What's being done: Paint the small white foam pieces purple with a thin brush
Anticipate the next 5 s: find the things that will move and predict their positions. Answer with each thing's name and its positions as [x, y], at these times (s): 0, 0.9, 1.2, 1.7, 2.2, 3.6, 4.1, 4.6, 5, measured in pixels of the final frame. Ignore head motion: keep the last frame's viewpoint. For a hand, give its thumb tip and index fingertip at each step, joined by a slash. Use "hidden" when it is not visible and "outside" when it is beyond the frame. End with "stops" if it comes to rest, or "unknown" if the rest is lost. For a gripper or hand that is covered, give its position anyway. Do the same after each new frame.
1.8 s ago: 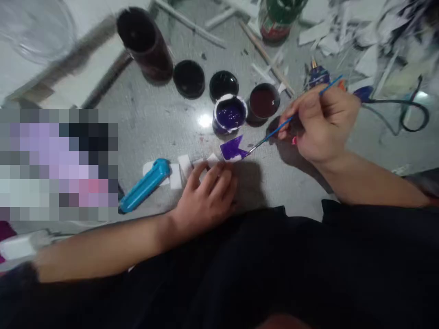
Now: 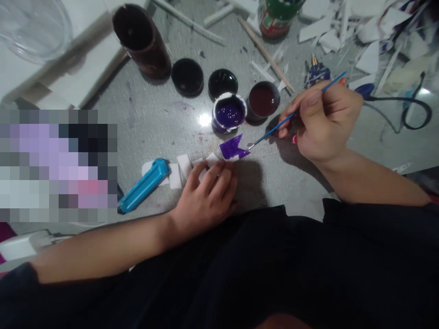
thin blue paintbrush: [294, 113] [291, 119] [301, 113] [330, 124] [319, 120] [299, 123] [302, 118] [297, 118] [298, 116]
right hand: [310, 93]/[285, 116] [301, 98]/[279, 119] [324, 88]/[290, 112] [365, 109]/[310, 123] [337, 130]/[310, 115] [318, 107]/[289, 120] [316, 102]/[290, 117] [317, 99]/[288, 115] [316, 100]/[287, 115]

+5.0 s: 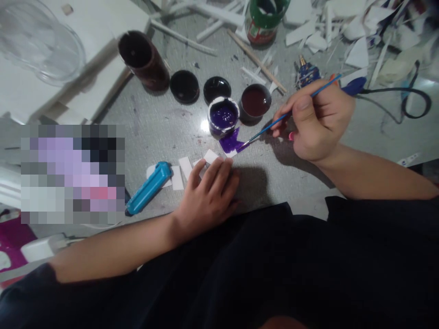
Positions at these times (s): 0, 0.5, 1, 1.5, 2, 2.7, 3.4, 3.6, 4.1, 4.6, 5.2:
right hand: [301, 97]/[278, 114] [294, 97]/[278, 116] [295, 95]/[277, 114] [294, 99]/[275, 115] [291, 103]/[273, 118] [290, 106]/[273, 118] [299, 100]/[277, 115] [297, 98]/[277, 115] [302, 96]/[282, 112] [295, 97]/[277, 112] [294, 105]/[275, 118]

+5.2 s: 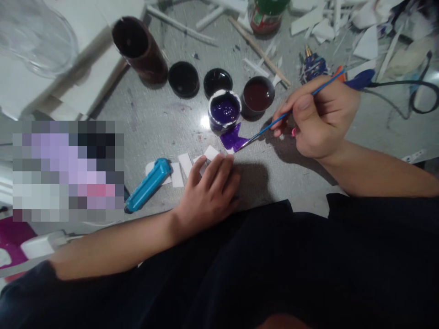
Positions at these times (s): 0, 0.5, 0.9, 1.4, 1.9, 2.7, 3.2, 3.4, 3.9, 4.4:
thin blue paintbrush: [291, 111] [287, 112] [286, 113] [288, 111] [290, 111] [290, 109] [287, 115] [286, 116] stops
right hand: [300, 98]/[278, 112] [294, 98]/[273, 111] [294, 98]/[275, 113] [295, 98]/[276, 110] [299, 100]/[279, 113] [302, 96]/[279, 108] [292, 107]/[273, 116] [289, 108]/[270, 117] [289, 111]/[273, 116] [286, 112]/[270, 117]

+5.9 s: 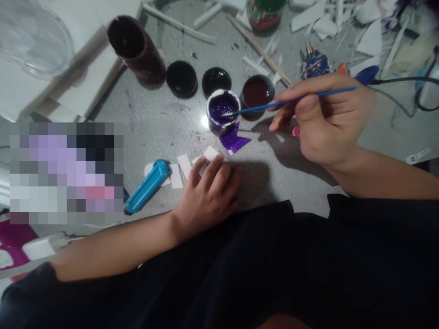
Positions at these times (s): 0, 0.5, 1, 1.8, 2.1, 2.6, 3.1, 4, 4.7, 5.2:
thin blue paintbrush: [287, 102] [310, 99] [286, 114] [281, 114] [284, 112] [282, 112] [283, 114] [283, 114] [286, 110] [284, 113]
right hand: [304, 99]/[276, 95] [340, 85]/[300, 95] [291, 107]/[272, 116] [287, 103]/[271, 114] [290, 98]/[272, 113] stops

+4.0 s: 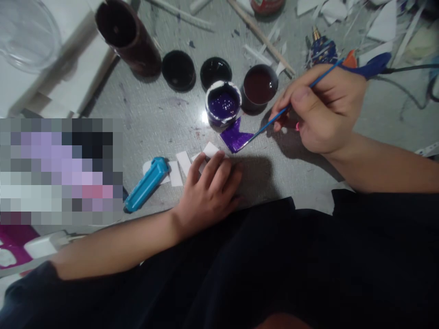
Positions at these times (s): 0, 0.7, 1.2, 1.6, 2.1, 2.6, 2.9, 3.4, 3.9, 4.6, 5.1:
thin blue paintbrush: [287, 107] [291, 102] [288, 106] [294, 103] [298, 97] [296, 94] [293, 97] [292, 98] [297, 93] [291, 98] [315, 86]
right hand: [292, 87]/[277, 109] [298, 84]/[278, 105] [295, 86]/[277, 106] [303, 82]/[282, 104] [304, 78]/[280, 100] [305, 71]/[282, 95] [296, 79]/[278, 97] [296, 80]/[278, 98] [307, 71]/[282, 96] [295, 78]/[279, 100] [350, 52]/[302, 90]

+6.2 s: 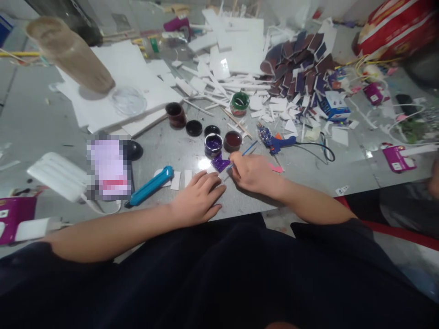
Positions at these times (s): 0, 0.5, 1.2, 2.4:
thin blue paintbrush: [241, 156] [243, 155] [237, 147] [274, 134]
notched purple-painted foam piece: [221, 164] [224, 164] [223, 165] [231, 164]
left hand: [218, 203]/[225, 190] [217, 203]/[226, 190] [217, 199]/[220, 187] [216, 197]/[221, 180]
right hand: [234, 165]/[232, 162] [232, 171]/[231, 161] [229, 169]/[224, 158] [250, 150]/[256, 139]

